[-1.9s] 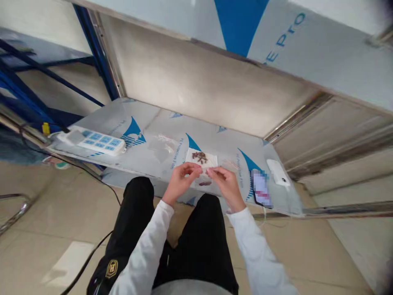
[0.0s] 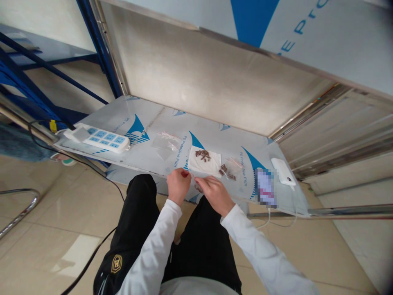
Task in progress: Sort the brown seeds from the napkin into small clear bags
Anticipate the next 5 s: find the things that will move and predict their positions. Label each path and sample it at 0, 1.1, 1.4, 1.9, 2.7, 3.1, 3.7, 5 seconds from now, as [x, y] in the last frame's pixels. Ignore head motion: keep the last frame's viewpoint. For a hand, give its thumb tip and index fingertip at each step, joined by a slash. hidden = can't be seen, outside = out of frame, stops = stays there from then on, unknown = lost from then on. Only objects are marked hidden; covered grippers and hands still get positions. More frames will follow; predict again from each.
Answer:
small clear zip bag: [195, 185] [203, 172] [204, 173] [204, 172] [208, 173] [211, 182] [213, 175] [210, 182]
left hand: [190, 175]/[190, 176] [200, 167]/[199, 165] [201, 162]/[199, 166] [204, 162]/[202, 166] [200, 161]/[199, 164] [200, 165]/[199, 168] [207, 164]/[204, 166] [207, 170]/[210, 178]
right hand: [201, 185]/[192, 181] [212, 169]/[212, 165] [209, 168]/[206, 163] [209, 163]/[207, 163] [211, 164]/[209, 165] [211, 170]/[209, 172] [215, 166]/[212, 165] [214, 173]/[213, 174]

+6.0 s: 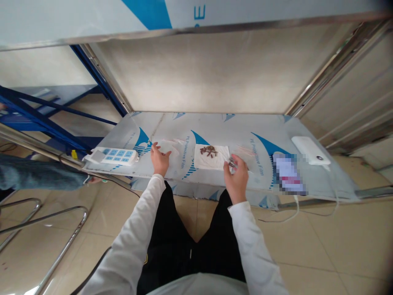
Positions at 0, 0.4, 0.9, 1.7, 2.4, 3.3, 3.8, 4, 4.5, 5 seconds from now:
small clear zip bag: [163, 148] [187, 167] [199, 170] [203, 175] [190, 171] [193, 170] [196, 169] [196, 169] [197, 169] [184, 167]
left hand: [170, 152]/[159, 143] [185, 160]/[184, 155] [198, 160]/[198, 160] [202, 175]/[201, 177] [197, 170]/[193, 165] [198, 170]/[195, 166] [202, 168]/[198, 163] [202, 168]/[198, 162] [204, 168]/[200, 163] [190, 165]/[185, 161]
right hand: [227, 163]/[231, 155] [193, 158]/[192, 160] [201, 168]/[200, 163] [207, 172]/[202, 172] [216, 153]/[215, 150] [215, 146]/[216, 145] [196, 164]/[195, 160] [199, 164]/[196, 162] [196, 166]/[191, 164] [210, 157]/[212, 155]

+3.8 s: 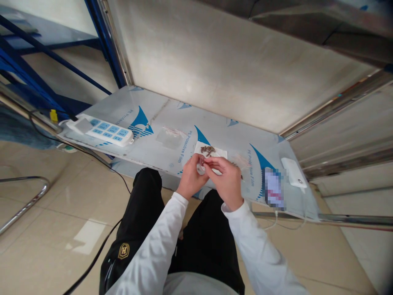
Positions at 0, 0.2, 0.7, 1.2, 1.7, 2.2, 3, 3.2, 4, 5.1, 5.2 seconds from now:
small clear zip bag: [201, 169] [201, 169] [202, 169] [186, 163] [183, 163] [195, 167] [205, 169] [207, 169] [211, 178] [237, 169] [238, 167]
left hand: [207, 170]/[205, 164] [208, 170]/[206, 163] [211, 170]/[208, 164] [194, 163]/[190, 157] [190, 162]/[186, 157] [201, 167]/[199, 161] [202, 155]/[203, 159] [204, 157]/[205, 158] [213, 167]/[211, 167] [190, 155]/[193, 159] [177, 149]/[176, 149]
right hand: [206, 165]/[205, 160] [210, 166]/[206, 162] [206, 167]/[201, 164] [210, 158]/[211, 156] [215, 151]/[214, 151] [203, 164]/[204, 160] [213, 162]/[214, 154] [211, 161]/[209, 159] [218, 167]/[217, 168] [245, 159]/[241, 159] [249, 158]/[251, 158]

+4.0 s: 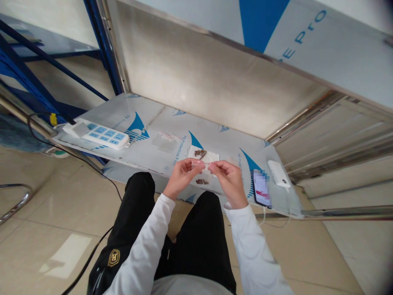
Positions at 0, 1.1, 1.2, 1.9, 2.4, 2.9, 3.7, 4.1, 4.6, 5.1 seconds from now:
small clear zip bag: [203, 175] [227, 169] stops
small clear zip bag: hidden hidden hidden [181, 155] [193, 169] [201, 178] [205, 182] [193, 181] [181, 173] [184, 175]
left hand: [204, 165]/[204, 166] [185, 156]/[187, 161] [172, 151]/[171, 152] [179, 153]/[179, 151] [193, 159]/[190, 163] [203, 172]/[200, 171] [203, 183]/[201, 185] [201, 183]/[198, 175] [189, 174]/[185, 169] [192, 176]/[188, 171]
right hand: [210, 165]/[209, 167] [233, 160]/[230, 161] [238, 160]/[240, 160] [213, 167]/[219, 160] [200, 165]/[197, 160] [203, 173]/[202, 172] [206, 177]/[201, 176] [199, 174]/[196, 175] [201, 158]/[199, 157] [204, 157]/[204, 155]

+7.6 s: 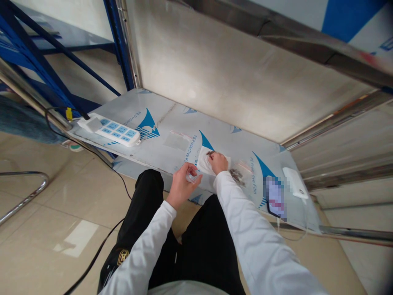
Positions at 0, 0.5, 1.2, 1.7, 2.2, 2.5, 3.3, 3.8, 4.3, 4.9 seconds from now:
small clear zip bag: [192, 176] [196, 180] [208, 184] [205, 182] [202, 179] [201, 178] [208, 180] [209, 185] [212, 189] [212, 189]
left hand: [200, 176]/[196, 171] [205, 180]/[201, 174] [207, 177]/[205, 177] [207, 175]/[206, 174] [202, 172]/[202, 171] [201, 173]/[201, 171] [209, 178]/[209, 174] [212, 177]/[212, 176] [215, 179]/[214, 181] [216, 181]/[214, 180]
right hand: [210, 158]/[209, 158] [211, 163]/[210, 163] [220, 174]/[216, 176] [214, 178]/[212, 176] [212, 162]/[212, 159] [213, 158]/[213, 157] [218, 175]/[210, 174] [219, 180]/[217, 181] [217, 179]/[215, 180] [223, 184]/[220, 183]

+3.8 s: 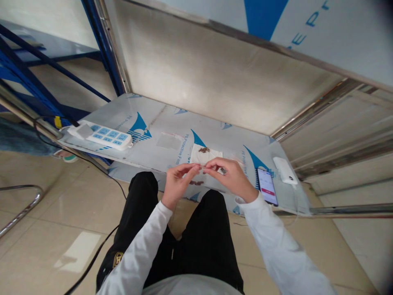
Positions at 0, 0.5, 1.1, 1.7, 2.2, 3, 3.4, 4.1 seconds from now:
small clear zip bag: [198, 177] [201, 180] [202, 181] [208, 184] [232, 170] stops
small clear zip bag: hidden hidden hidden hidden [175, 141] [168, 143] [181, 147] [202, 181]
left hand: [200, 169]/[201, 168] [202, 170]/[202, 172] [204, 173]/[203, 172] [208, 175]/[209, 179] [194, 152]/[198, 159] [168, 143]/[166, 145] [178, 146]/[176, 145] [203, 178]/[201, 176]
right hand: [206, 171]/[205, 173] [205, 170]/[204, 173] [210, 174]/[208, 174] [213, 178]/[213, 178] [242, 159]/[238, 162] [251, 168]/[258, 164] [217, 183]/[218, 175] [225, 188]/[224, 188]

